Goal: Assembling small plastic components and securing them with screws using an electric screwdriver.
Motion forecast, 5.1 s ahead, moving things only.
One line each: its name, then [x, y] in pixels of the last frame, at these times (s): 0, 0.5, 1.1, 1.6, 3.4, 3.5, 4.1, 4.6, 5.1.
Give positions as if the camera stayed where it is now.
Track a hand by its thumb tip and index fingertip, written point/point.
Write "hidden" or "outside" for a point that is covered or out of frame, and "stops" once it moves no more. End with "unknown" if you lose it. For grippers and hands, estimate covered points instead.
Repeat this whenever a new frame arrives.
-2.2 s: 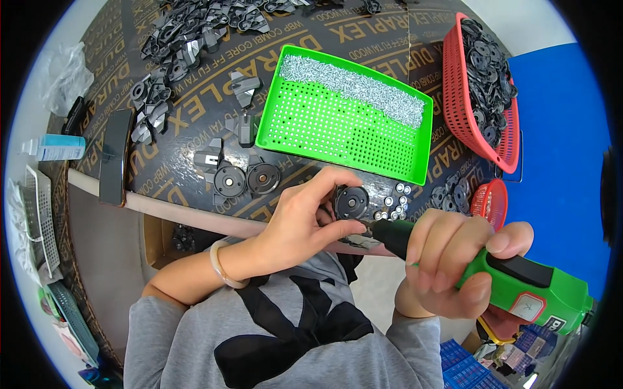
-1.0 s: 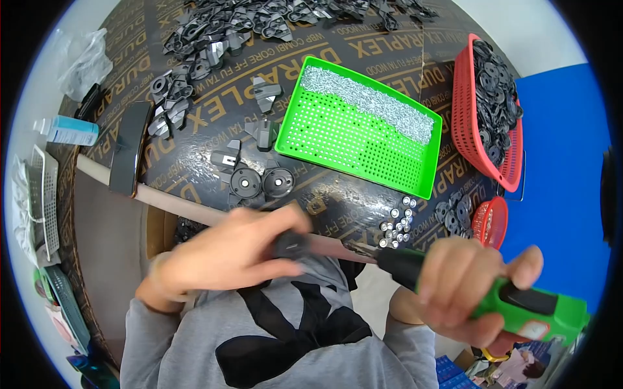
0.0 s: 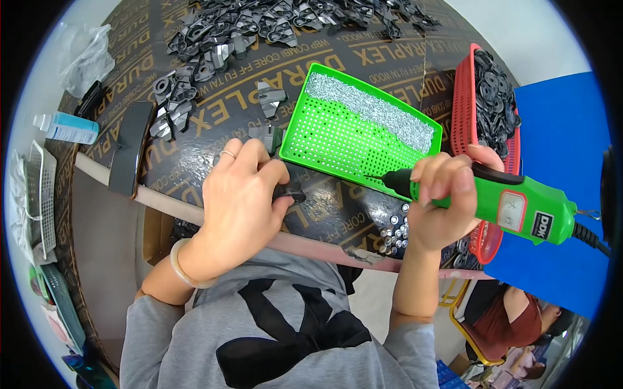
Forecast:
green electric screwdriver: [492, 199] [474, 191] [501, 241] [478, 270] [475, 197] [472, 195] [476, 242] [471, 237] [470, 234]
black plastic disc assembly: [288, 194] [331, 222] [338, 213] [338, 215] [338, 215] [336, 213] [338, 215] [338, 215] [338, 220]
left hand: [280, 201]/[277, 181] [328, 229]/[329, 200] [337, 233]/[347, 195] [336, 236]/[346, 197] [339, 236]/[348, 194] [339, 236]/[346, 193] [339, 236]/[342, 195] [339, 238]/[344, 197] [335, 239]/[342, 199]
right hand: [465, 169]/[478, 143] [446, 160]/[459, 142] [501, 230]/[507, 191] [443, 282]/[485, 233] [444, 169]/[459, 150] [440, 170]/[455, 150] [465, 262]/[485, 207] [447, 249]/[461, 205] [453, 251]/[470, 204]

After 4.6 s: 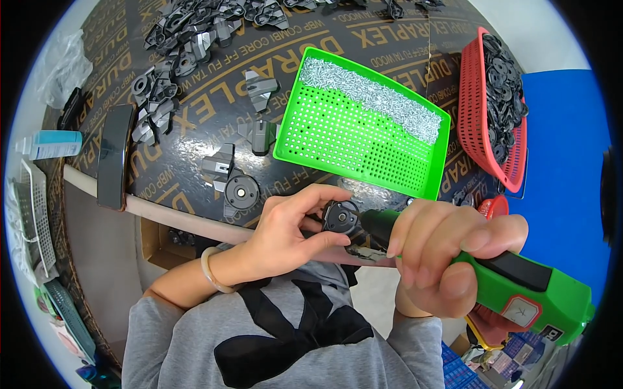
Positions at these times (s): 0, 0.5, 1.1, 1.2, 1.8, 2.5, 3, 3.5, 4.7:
green electric screwdriver: [492, 275] [490, 270] [490, 198] [489, 199] [471, 297] [463, 309] [510, 260] [506, 227] [502, 262]
black plastic disc assembly: [241, 193] [241, 193] [241, 193] [241, 193] [241, 193] [241, 193] [241, 193] [240, 199] [338, 212]
left hand: [342, 239]/[347, 196] [338, 240]/[345, 197] [343, 236]/[347, 191] [343, 236]/[346, 190] [341, 235]/[347, 195] [335, 238]/[344, 198] [168, 283]/[166, 256] [242, 199]/[215, 191] [337, 231]/[346, 196]
right hand: [466, 288]/[484, 236] [471, 287]/[494, 235] [457, 166]/[477, 143] [456, 168]/[477, 143] [445, 324]/[483, 273] [421, 328]/[460, 288] [536, 274]/[551, 233] [505, 210]/[520, 169] [524, 278]/[541, 234]

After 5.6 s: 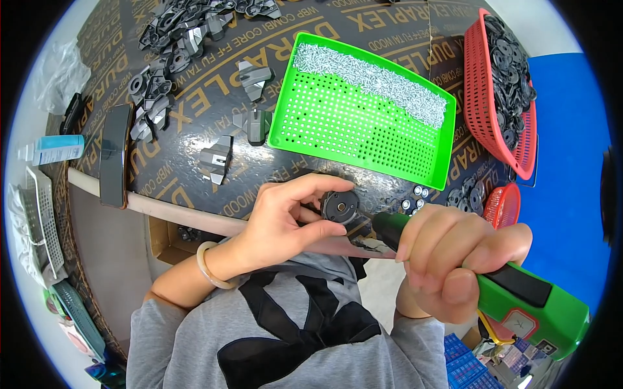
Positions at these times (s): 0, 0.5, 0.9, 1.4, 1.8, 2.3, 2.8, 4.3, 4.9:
green electric screwdriver: [492, 284] [518, 194] [503, 167] [515, 211] [487, 268] [491, 269] [508, 165] [472, 306] [502, 316]
black plastic disc assembly: [341, 206] [343, 203] [343, 202] [341, 200] [342, 203] [340, 207] [342, 202] [341, 201] [319, 230]
left hand: [338, 227]/[350, 186] [341, 227]/[350, 181] [343, 225]/[350, 178] [341, 224]/[346, 173] [339, 226]/[348, 179] [332, 225]/[349, 181] [341, 227]/[349, 176] [340, 226]/[346, 178] [314, 254]/[329, 211]
right hand: [462, 288]/[486, 257] [508, 168]/[519, 125] [470, 123]/[487, 102] [529, 213]/[538, 157] [476, 303]/[512, 222] [452, 285]/[484, 225] [483, 119]/[496, 96] [423, 331]/[472, 277] [505, 356]/[544, 275]

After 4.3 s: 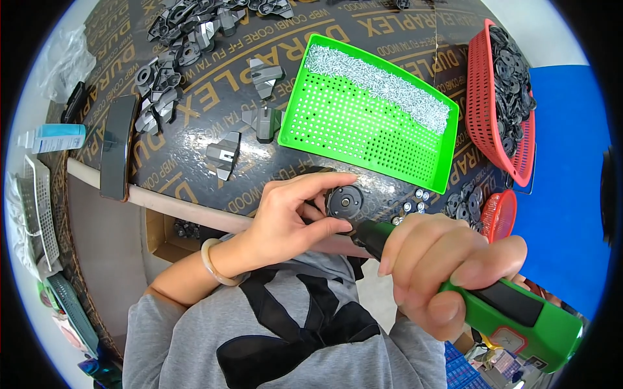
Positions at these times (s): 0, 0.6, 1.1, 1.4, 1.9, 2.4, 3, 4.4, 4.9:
green electric screwdriver: [479, 295] [506, 303] [540, 258] [555, 261] [547, 284] [550, 247] stops
black plastic disc assembly: [345, 201] [324, 229] hidden hidden hidden hidden hidden hidden hidden
black plastic bracket: hidden hidden hidden hidden hidden hidden [298, 169] [351, 226] [353, 228]
left hand: [343, 225]/[351, 178] [317, 253]/[333, 211] [190, 246]/[185, 228] [241, 99]/[249, 57] outside [241, 25]/[252, 1] [280, 174]/[294, 144] [350, 251]/[366, 203] [348, 254]/[368, 204]
right hand: [434, 320]/[477, 269] [507, 347]/[541, 270] [550, 293]/[565, 214] [561, 294]/[581, 221] [552, 315]/[570, 290] [471, 265]/[479, 270] [418, 209]/[426, 204] [360, 243]/[366, 232] [363, 250]/[369, 234]

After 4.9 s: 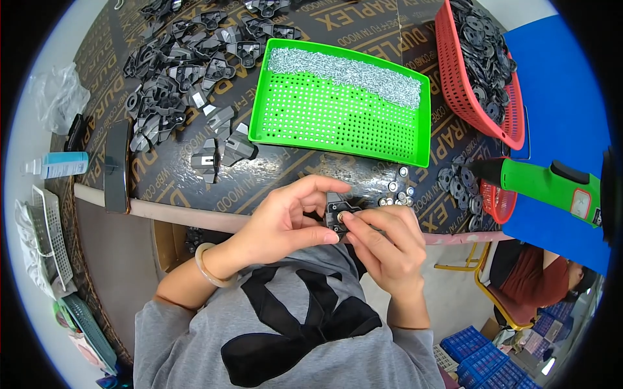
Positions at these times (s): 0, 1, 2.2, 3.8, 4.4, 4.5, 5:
black plastic bracket: [338, 214] [337, 214] [342, 218] [263, 182] stops
black plastic bracket: [237, 148] [237, 148] [237, 148] [237, 148] [230, 150] [231, 149] [343, 215]
black plastic disc: hidden [447, 194] [351, 225] [265, 181] stops
left hand: [335, 240]/[349, 188] [329, 238]/[343, 185] [331, 243]/[347, 186] [240, 147]/[219, 130] [232, 165]/[226, 135] [230, 163]/[224, 135] [316, 231]/[328, 232]
right hand: [351, 235]/[351, 217] [443, 204]/[451, 198] [368, 213]/[373, 209] [396, 189]/[402, 184] [400, 192]/[402, 188] [401, 192]/[403, 189] [370, 221]/[365, 215]

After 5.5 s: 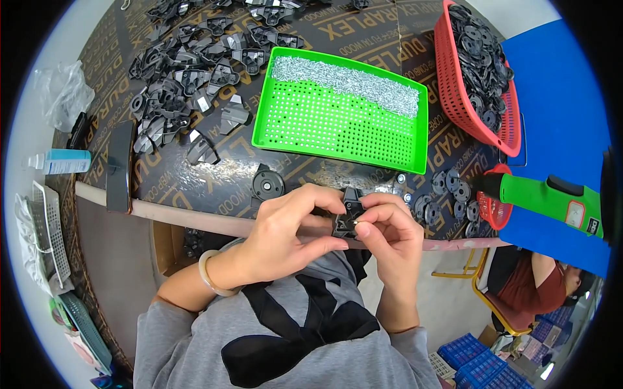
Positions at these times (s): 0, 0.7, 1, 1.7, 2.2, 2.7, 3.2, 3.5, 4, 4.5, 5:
black plastic bracket: [348, 215] [353, 220] [356, 224] [361, 227] [360, 226] [353, 223] [313, 193] [303, 187] stops
black plastic bracket: [201, 149] [201, 149] [201, 149] [201, 149] [201, 149] [201, 149] [201, 149] [194, 145] [178, 149] [333, 228] [340, 227]
black plastic disc: hidden hidden hidden [389, 236] [364, 229] [357, 223] [313, 193] [305, 188] stops
small metal bushing: hidden hidden hidden hidden hidden hidden hidden hidden [398, 202] [375, 214] [344, 231]
left hand: [340, 245]/[346, 204] [347, 252]/[355, 188] [347, 255]/[356, 191] [353, 256]/[361, 194] [354, 257]/[360, 195] [342, 255]/[352, 196] [203, 147]/[180, 133] [208, 152]/[188, 136] [184, 162]/[183, 131] [316, 245]/[330, 200] [332, 244]/[344, 205]
right hand: [359, 222]/[361, 217] [359, 225]/[376, 223] [417, 226]/[426, 221] [401, 234]/[408, 227] [370, 223]/[378, 224] [363, 216]/[366, 213] [327, 189]/[334, 186] [318, 187]/[327, 179] [403, 209]/[411, 204] [380, 230]/[388, 227] [347, 231]/[364, 229]

